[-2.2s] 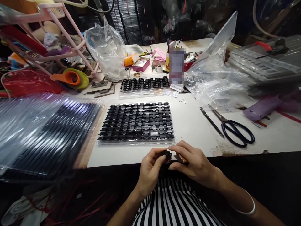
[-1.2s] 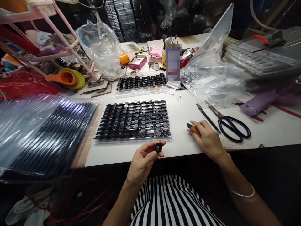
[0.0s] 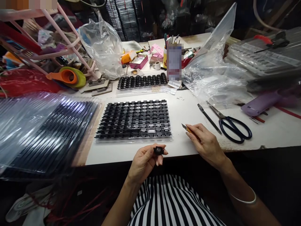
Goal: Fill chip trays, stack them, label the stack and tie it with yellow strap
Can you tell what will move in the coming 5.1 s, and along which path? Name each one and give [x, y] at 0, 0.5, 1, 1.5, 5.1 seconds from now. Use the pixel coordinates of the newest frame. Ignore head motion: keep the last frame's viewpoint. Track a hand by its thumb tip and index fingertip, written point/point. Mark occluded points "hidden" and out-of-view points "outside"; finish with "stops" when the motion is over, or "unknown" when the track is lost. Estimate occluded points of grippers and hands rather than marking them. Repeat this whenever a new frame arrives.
small black chip component: [159, 151] [157, 149] [156, 145] [156, 144] [156, 149]
orange utility knife: [190, 131] [192, 124] [197, 126] stops
left hand: [153, 146]/[164, 146] [154, 148]/[159, 141] [154, 147]/[156, 140] [154, 146]/[156, 139] [154, 148]/[155, 146]
right hand: [189, 133]/[184, 125] [192, 121]/[190, 117] [185, 101]/[177, 99] [182, 95]/[183, 95] unknown

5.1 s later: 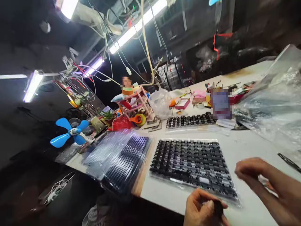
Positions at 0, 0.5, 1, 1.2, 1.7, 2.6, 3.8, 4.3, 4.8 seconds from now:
small black chip component: [217, 208] [217, 206] [216, 204] [217, 201] [218, 202] [221, 203] [220, 204] [221, 208] [222, 208]
tiny metal pin: hidden hidden hidden [234, 202] [223, 201] [223, 199] hidden hidden hidden

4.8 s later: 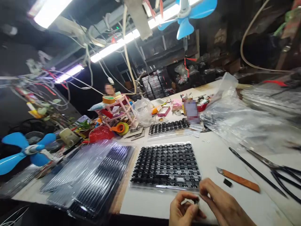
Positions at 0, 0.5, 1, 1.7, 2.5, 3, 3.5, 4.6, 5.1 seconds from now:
right hand: [206, 192]/[204, 201] [214, 179]/[209, 176] [202, 193]/[191, 185] [198, 195]/[191, 195] [196, 199]/[191, 202] [197, 195]/[190, 197] [209, 162]/[210, 166] [208, 196]/[201, 196] [205, 197]/[202, 200]

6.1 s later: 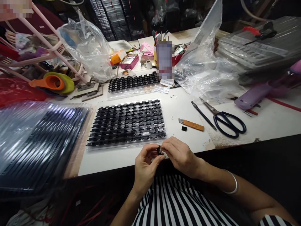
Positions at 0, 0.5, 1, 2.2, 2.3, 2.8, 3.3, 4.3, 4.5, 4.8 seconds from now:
small black chip component: [159, 150] [156, 150] [156, 148] [155, 148] [155, 148] [157, 147] [152, 147] [149, 151] stops
tiny metal pin: [159, 148] [157, 148] [164, 143] [164, 145] [164, 145] hidden hidden [153, 146] [151, 144] hidden
left hand: [164, 155]/[159, 147] [161, 154]/[157, 147] [157, 152]/[155, 144] [156, 153]/[154, 144] [156, 153]/[154, 144] [156, 153]/[154, 145] [152, 150]/[151, 143] [152, 155]/[149, 146] stops
right hand: [165, 150]/[160, 154] [165, 154]/[156, 150] [171, 145]/[163, 142] [160, 147]/[154, 143] [159, 148]/[153, 143] [159, 148]/[152, 145] [181, 119]/[176, 121] [160, 140]/[157, 138] [159, 141]/[157, 141] [153, 144]/[152, 146]

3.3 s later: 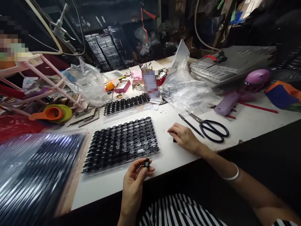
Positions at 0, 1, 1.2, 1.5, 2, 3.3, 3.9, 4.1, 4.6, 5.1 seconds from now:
small black chip component: [147, 164] [144, 168] [145, 167] [145, 167] [146, 168] [138, 173] [133, 178] [134, 178] [137, 179] [137, 177]
small black square cover: [175, 141] [175, 141] [175, 141] [175, 141] [175, 141] [175, 141] [169, 147] [169, 148] [139, 179] [140, 176]
left hand: [146, 166]/[145, 159] [147, 171]/[144, 163] [147, 172]/[144, 163] [148, 171]/[145, 163] [148, 171]/[145, 163] [136, 171]/[137, 169] [129, 172]/[132, 174] [130, 173]/[133, 175] [135, 174]/[137, 174] [135, 172]/[138, 172]
right hand: [171, 132]/[167, 134] [152, 155]/[149, 153] [151, 156]/[149, 156] [146, 160]/[145, 162] [146, 160]/[145, 163] [171, 142]/[173, 139] [168, 150]/[168, 149] [166, 150]/[167, 149] [143, 183]/[136, 180] [142, 180]/[136, 178]

